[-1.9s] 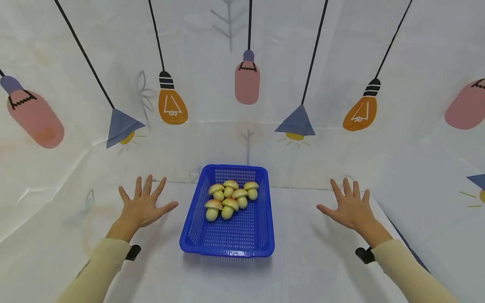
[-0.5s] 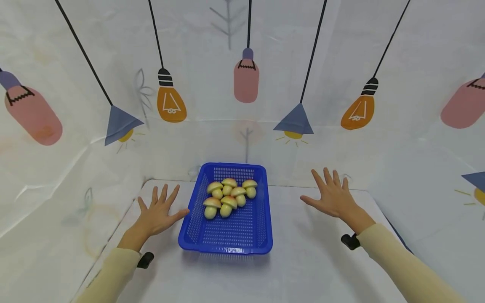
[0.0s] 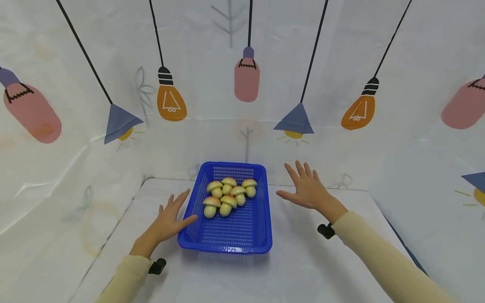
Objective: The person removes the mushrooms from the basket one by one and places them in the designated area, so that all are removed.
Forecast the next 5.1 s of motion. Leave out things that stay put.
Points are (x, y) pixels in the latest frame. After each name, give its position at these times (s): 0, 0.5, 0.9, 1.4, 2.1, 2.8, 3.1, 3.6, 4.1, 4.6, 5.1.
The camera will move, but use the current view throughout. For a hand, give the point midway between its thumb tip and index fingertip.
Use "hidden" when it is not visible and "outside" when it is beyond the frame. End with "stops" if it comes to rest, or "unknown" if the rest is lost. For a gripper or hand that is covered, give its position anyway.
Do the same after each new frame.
yellow toy mushroom: (211, 206) (211, 206) (211, 206) (211, 206) (211, 206) (211, 206) (211, 206) (209, 211) (208, 214) stops
right hand: (283, 179) (261, 178) (249, 177) (233, 179) (220, 186) (211, 194) (209, 200) (207, 205) (207, 211) (208, 213) (206, 215)

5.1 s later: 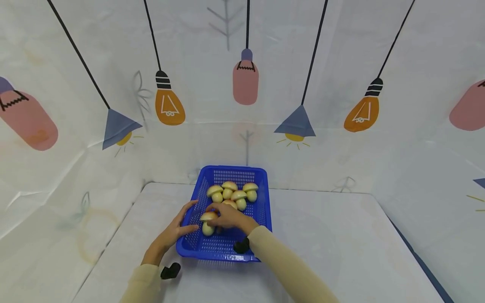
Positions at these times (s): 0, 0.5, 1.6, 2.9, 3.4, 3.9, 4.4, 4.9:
yellow toy mushroom: (208, 223) (208, 222) (240, 200) (279, 194) (279, 202) (279, 210) stops
right hand: (205, 221) (205, 219) (238, 195) (280, 190) (279, 199) (279, 206) stops

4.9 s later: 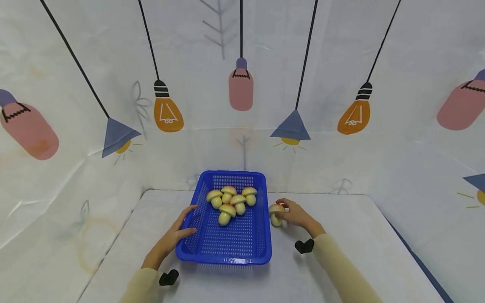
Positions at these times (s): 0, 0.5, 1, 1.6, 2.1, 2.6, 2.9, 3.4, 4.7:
right hand: (277, 211) (280, 212) (284, 210) (280, 195) (266, 187) (250, 185) (239, 186) (228, 192) (220, 215)

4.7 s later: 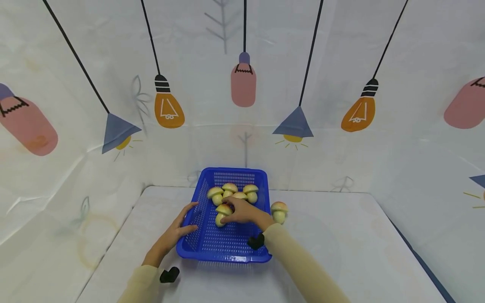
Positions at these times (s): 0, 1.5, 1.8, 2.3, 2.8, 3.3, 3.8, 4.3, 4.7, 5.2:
yellow toy mushroom: (223, 215) (223, 218) (224, 217) (228, 216) (230, 210) (235, 206) (244, 199) (262, 191) (281, 193) (294, 203)
right hand: (221, 212) (223, 215) (224, 213) (227, 213) (230, 205) (236, 202) (248, 195) (269, 190) (288, 193) (301, 202)

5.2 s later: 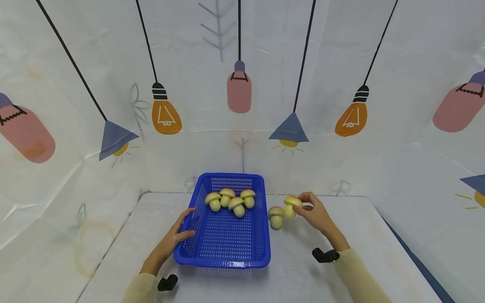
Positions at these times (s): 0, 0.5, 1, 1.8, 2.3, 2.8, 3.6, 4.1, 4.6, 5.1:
yellow toy mushroom: (291, 206) (295, 214) (297, 220) (295, 220) (293, 219) (293, 219) (285, 221) stops
right hand: (298, 206) (300, 213) (301, 218) (298, 217) (296, 216) (296, 215) (295, 216) (286, 217) stops

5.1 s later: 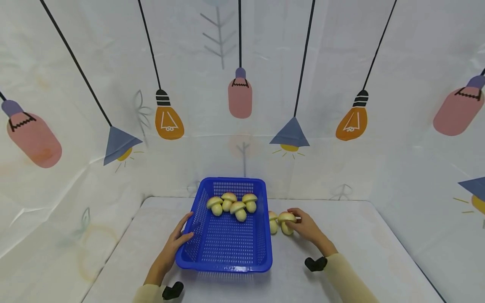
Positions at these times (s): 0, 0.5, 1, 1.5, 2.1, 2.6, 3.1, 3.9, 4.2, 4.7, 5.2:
yellow toy mushroom: (239, 210) (239, 210) (239, 210) (239, 210) (239, 210) (239, 210) (239, 210) (239, 210) (233, 214) (227, 216) (229, 218)
right hand: (288, 220) (289, 219) (288, 219) (286, 205) (276, 195) (271, 192) (257, 190) (230, 195) (228, 202) (223, 214) (225, 219)

